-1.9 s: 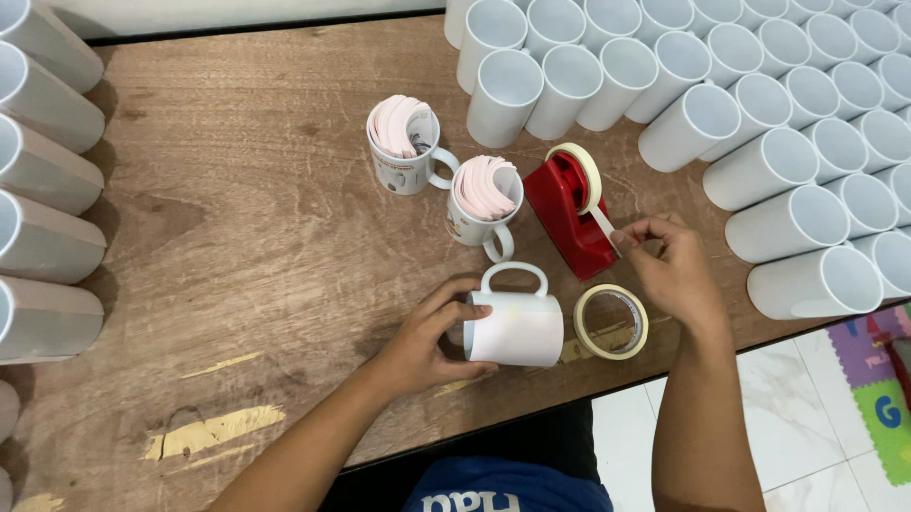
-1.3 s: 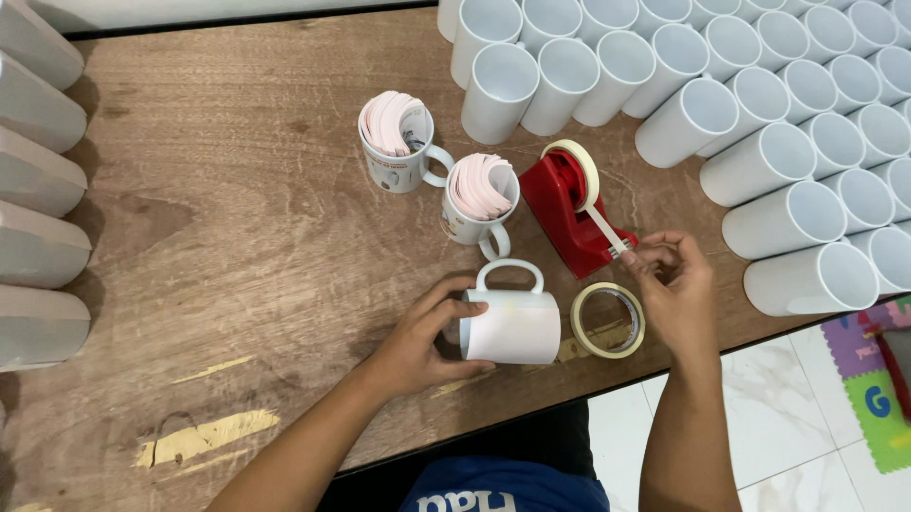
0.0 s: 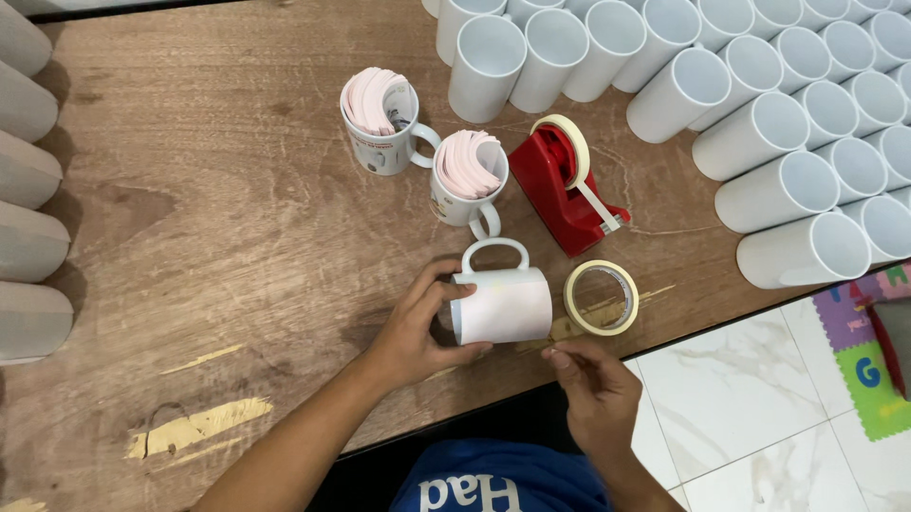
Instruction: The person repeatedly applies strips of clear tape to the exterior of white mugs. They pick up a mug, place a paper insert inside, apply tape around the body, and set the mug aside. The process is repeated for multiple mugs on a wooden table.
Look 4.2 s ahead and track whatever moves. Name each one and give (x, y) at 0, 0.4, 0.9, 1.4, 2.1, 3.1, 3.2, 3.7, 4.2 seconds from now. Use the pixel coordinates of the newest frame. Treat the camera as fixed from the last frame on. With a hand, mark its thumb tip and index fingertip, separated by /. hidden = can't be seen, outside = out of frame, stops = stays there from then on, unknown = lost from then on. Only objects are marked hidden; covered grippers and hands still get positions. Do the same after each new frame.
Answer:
white mug: (501, 304) (502, 304) (503, 303) (503, 302) (548, 296) (546, 285) (545, 286) (549, 314) (548, 315)
small strip of tape: (548, 351) (511, 346) (507, 343) hidden hidden hidden hidden hidden hidden
left hand: (488, 349)/(472, 292) (489, 349)/(473, 294) (490, 349)/(474, 297) (489, 346)/(475, 291) (529, 334)/(524, 276) (531, 323)/(511, 250) (524, 322)/(492, 255) (515, 325)/(489, 293) (526, 345)/(504, 295)
right hand: (557, 356)/(557, 347) (511, 354)/(552, 347) (506, 348)/(549, 332) (506, 344)/(583, 288) (544, 341)/(619, 293) (549, 327)/(608, 286) (548, 326)/(608, 286) (556, 363)/(629, 345) (580, 328)/(655, 316)

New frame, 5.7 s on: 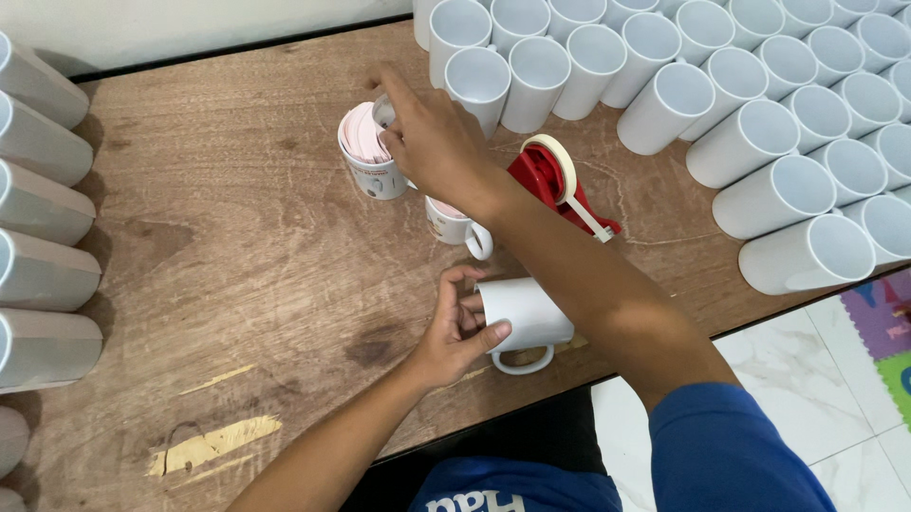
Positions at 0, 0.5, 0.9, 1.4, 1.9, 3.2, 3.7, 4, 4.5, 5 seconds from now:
pale pink paper sheet: hidden (453, 145) (523, 315) stops
left hand: (505, 328)/(483, 282) (502, 321)/(483, 282) (501, 335)/(481, 277) (514, 336)/(506, 282) (521, 352)/(507, 287) stops
right hand: (391, 134)/(371, 90) (484, 141)/(517, 76) (516, 295)/(509, 255) (539, 347)/(534, 309) (539, 342)/(538, 305) (538, 343)/(540, 298) stops

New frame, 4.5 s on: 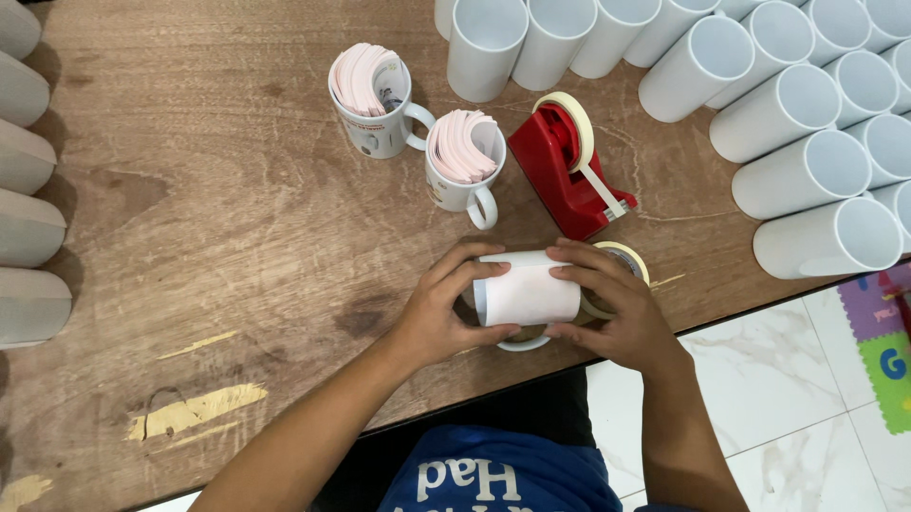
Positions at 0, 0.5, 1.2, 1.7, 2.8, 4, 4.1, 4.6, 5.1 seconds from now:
small strip of tape: hidden hidden hidden hidden hidden hidden hidden (616, 185) (621, 226)
right hand: (541, 329)/(547, 272) (543, 324)/(548, 272) (544, 323)/(549, 268) (541, 322)/(547, 265) (543, 321)/(548, 264) (616, 221)/(634, 191) (607, 213)/(618, 188) (618, 190)/(618, 183) (618, 229)/(645, 200)

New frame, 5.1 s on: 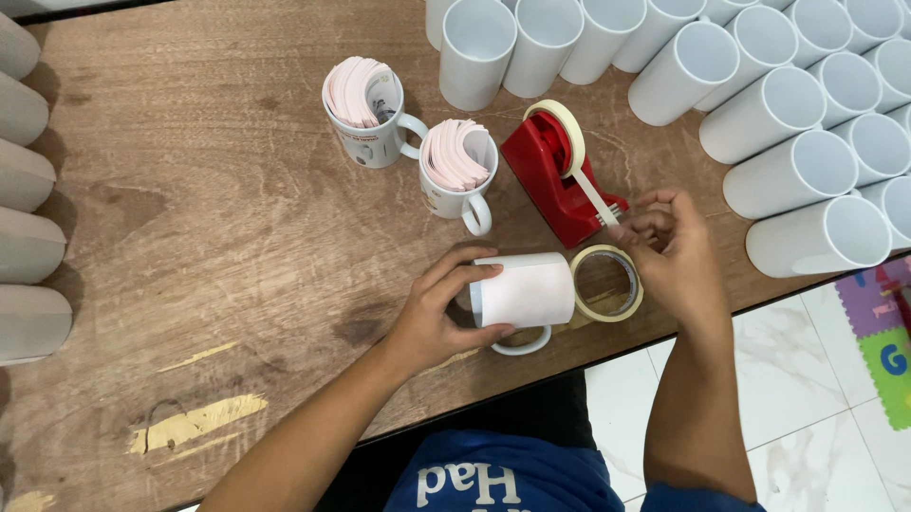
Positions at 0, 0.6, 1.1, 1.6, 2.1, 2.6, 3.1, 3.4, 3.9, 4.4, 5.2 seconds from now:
small strip of tape: (615, 228) (638, 241) (544, 264) (522, 267) hidden hidden hidden hidden hidden hidden hidden
small strip of tape: hidden hidden hidden hidden hidden hidden hidden hidden hidden (597, 200) (617, 227)
right hand: (612, 231)/(637, 202) (629, 245)/(638, 232) (541, 268)/(538, 265) (516, 274)/(524, 246) (517, 259)/(543, 239) (519, 263)/(543, 243) (523, 266)/(545, 240) (519, 262)/(544, 234) (534, 321)/(575, 225) (597, 210)/(597, 204) (618, 238)/(648, 212)

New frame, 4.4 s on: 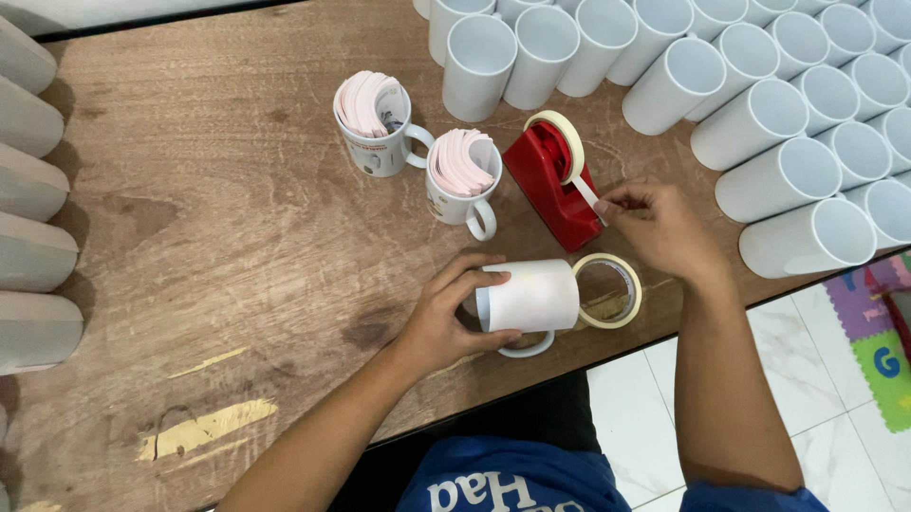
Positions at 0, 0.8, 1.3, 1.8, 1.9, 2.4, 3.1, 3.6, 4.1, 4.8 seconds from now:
small strip of tape: (596, 205) (616, 231) (569, 320) (533, 323) (534, 325) (535, 323) hidden hidden hidden hidden
right hand: (597, 214)/(596, 208) (616, 241)/(645, 216) (572, 331)/(622, 346) (534, 325)/(584, 346) (531, 326)/(572, 342) (534, 322)/(573, 340) (535, 311)/(581, 278) (535, 318)/(573, 298) (531, 329)/(571, 313) (529, 332)/(597, 270)

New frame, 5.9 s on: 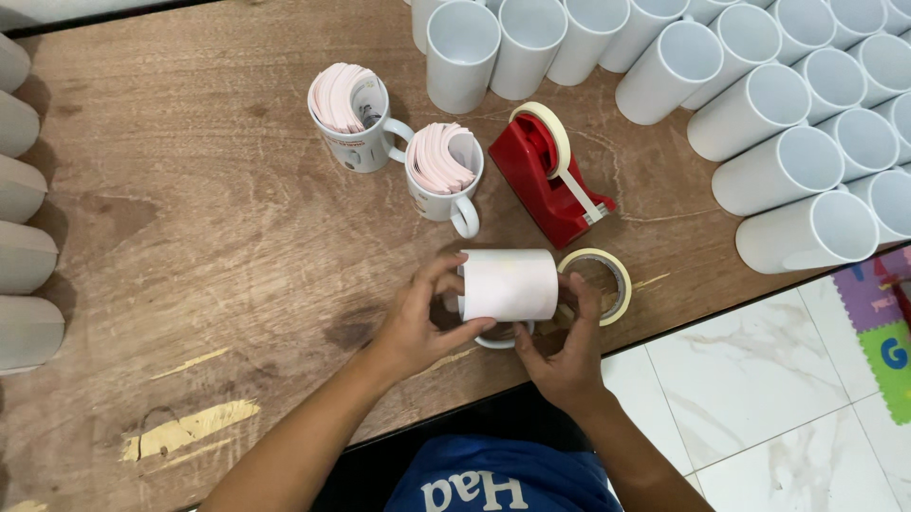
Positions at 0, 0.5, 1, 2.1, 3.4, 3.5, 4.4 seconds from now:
white mug: (507, 286) (492, 289) (459, 305) (442, 323) outside outside outside
pale pink paper sheet: (511, 289) (510, 300) (491, 328) hidden hidden hidden hidden
left hand: (487, 321)/(462, 254) (465, 326)/(464, 305) (456, 342)/(450, 347) (417, 372)/(406, 367) outside outside outside
right hand: (516, 327)/(577, 275) (507, 342)/(582, 279) (493, 356)/(525, 300) (485, 346)/(479, 332) outside outside outside

